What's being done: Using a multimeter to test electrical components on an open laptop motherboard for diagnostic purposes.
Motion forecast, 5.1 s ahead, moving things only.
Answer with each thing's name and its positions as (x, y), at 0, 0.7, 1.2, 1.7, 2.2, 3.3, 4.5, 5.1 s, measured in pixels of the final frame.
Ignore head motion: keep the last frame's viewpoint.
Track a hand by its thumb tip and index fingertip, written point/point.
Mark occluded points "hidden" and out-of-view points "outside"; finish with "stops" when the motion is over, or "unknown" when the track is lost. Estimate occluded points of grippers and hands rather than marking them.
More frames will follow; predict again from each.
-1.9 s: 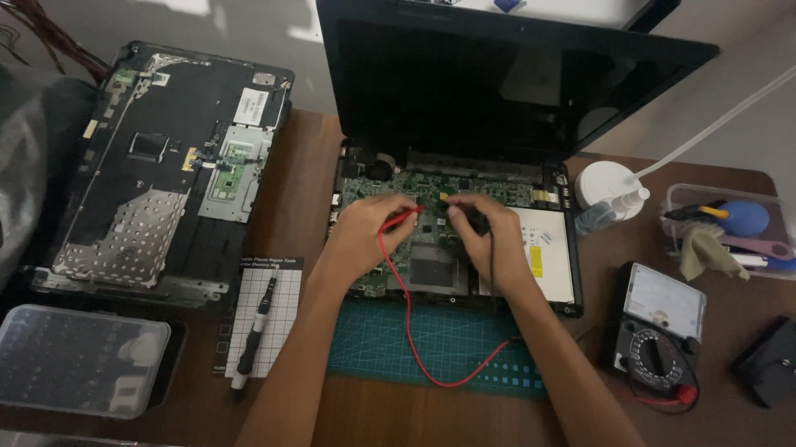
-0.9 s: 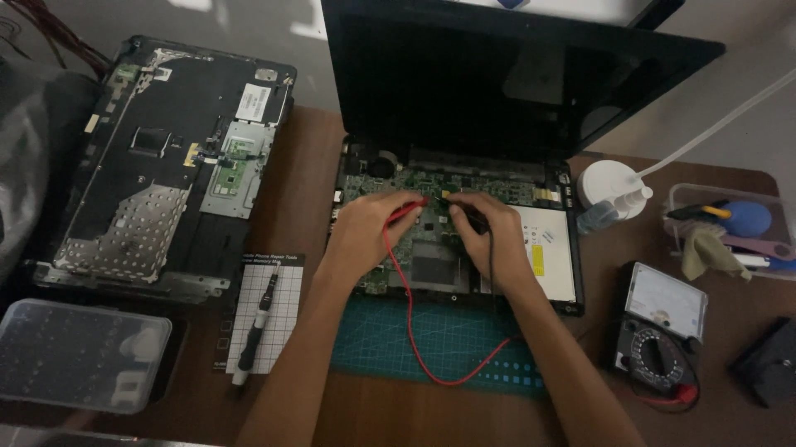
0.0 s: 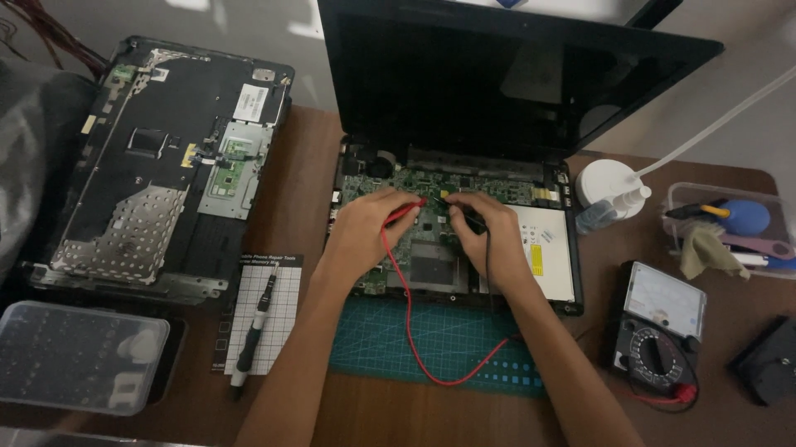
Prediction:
red multimeter probe: (403, 210) (403, 210) (404, 211) (397, 222) (386, 236) (386, 234) (360, 203) (364, 203)
black multimeter probe: (470, 214) (469, 214) (469, 215) (468, 225) (467, 233) (466, 230) (417, 200) (419, 207)
left hand: (417, 209)/(421, 202) (417, 207)/(422, 203) (418, 211)/(422, 204) (412, 226)/(417, 218) (406, 249)/(403, 243) (409, 250)/(405, 243) (379, 200)/(373, 194) (387, 199)/(379, 192)
right hand: (452, 204)/(443, 194) (453, 203)/(444, 193) (452, 206)/(442, 196) (449, 225)/(443, 226) (447, 227)/(439, 236) (447, 226)/(439, 231) (407, 198)/(400, 187) (407, 205)/(400, 192)

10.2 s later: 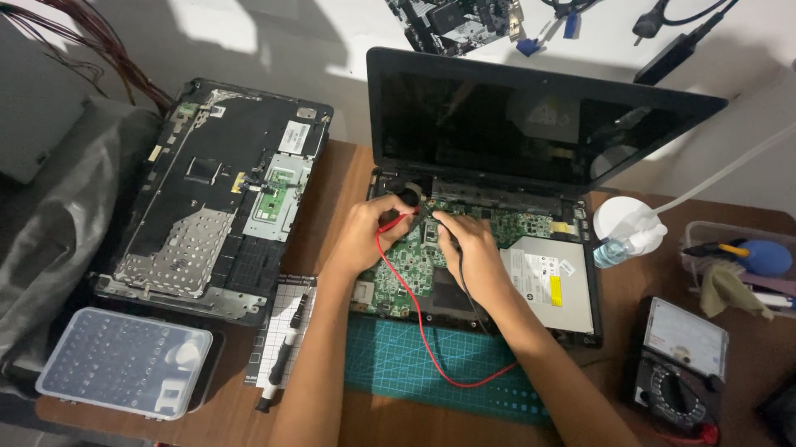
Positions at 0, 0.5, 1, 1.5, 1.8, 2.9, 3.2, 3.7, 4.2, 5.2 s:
red multimeter probe: (393, 223) (394, 223) (394, 224) (386, 230) (383, 233) (384, 208) (385, 197) (395, 206) (399, 222) (393, 232)
black multimeter probe: (448, 231) (449, 230) (450, 234) (449, 235) (446, 238) (462, 203) (463, 212) (462, 225) (459, 231) (470, 229)
left hand: (418, 222)/(418, 216) (417, 223)/(416, 217) (416, 222)/(410, 220) (407, 234)/(405, 227) (402, 240)/(404, 225) (368, 206)/(395, 193) (391, 216)/(375, 186) (401, 222)/(394, 208) (404, 234)/(397, 222) (394, 242)/(392, 229)
right hand: (441, 227)/(432, 214) (441, 225)/(432, 213) (438, 226)/(434, 216) (431, 233)/(428, 222) (431, 236)/(424, 232) (463, 219)/(465, 200) (455, 215)/(454, 207) (449, 222)/(448, 218) (449, 225)/(449, 227) (459, 223)/(461, 228)

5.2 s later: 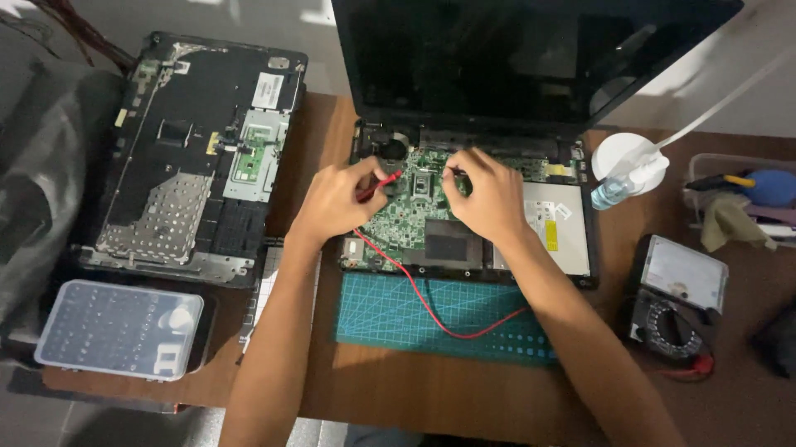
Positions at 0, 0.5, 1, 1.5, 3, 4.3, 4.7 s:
black multimeter probe: (460, 176) (448, 179) (445, 183) (443, 184) (435, 191) (436, 181) (435, 178)
left hand: (383, 195)/(380, 182) (379, 195)/(376, 184) (371, 201)/(369, 191) (372, 203)/(369, 191) (377, 214)/(382, 197) (379, 203)/(388, 194) (380, 204)/(386, 194)
right hand: (449, 171)/(451, 175) (437, 171)/(435, 177) (433, 175)/(427, 180) (430, 176)/(426, 180) (428, 184)/(422, 186) (430, 183)/(419, 180) (429, 179)/(421, 180)

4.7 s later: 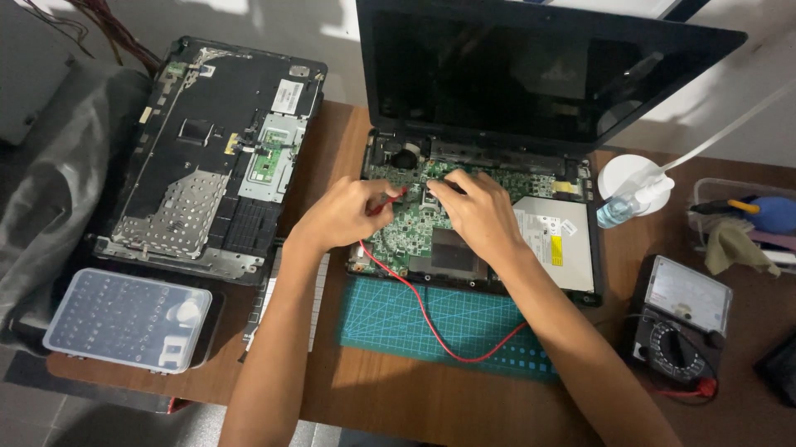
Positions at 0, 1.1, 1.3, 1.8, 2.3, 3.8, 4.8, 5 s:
red multimeter probe: (391, 199) (410, 219) (415, 215) (431, 219) (436, 221) (444, 220) (444, 208) (445, 207)
black multimeter probe: (444, 189) (487, 207) (505, 206) (512, 206) (517, 206) (497, 212) (494, 224) (489, 222)
left hand: (389, 211)/(396, 201) (404, 234)/(412, 224) (409, 231)/(415, 221) (418, 229)/(429, 225) (425, 229)/(441, 223) (444, 236)/(446, 214) stops
right hand: (438, 190)/(430, 190) (468, 207)/(467, 208) (479, 207)/(481, 209) (487, 208)/(486, 212) (493, 207)/(495, 210) (488, 200)/(480, 196) (479, 212)/(474, 208) (477, 214)/(468, 209)

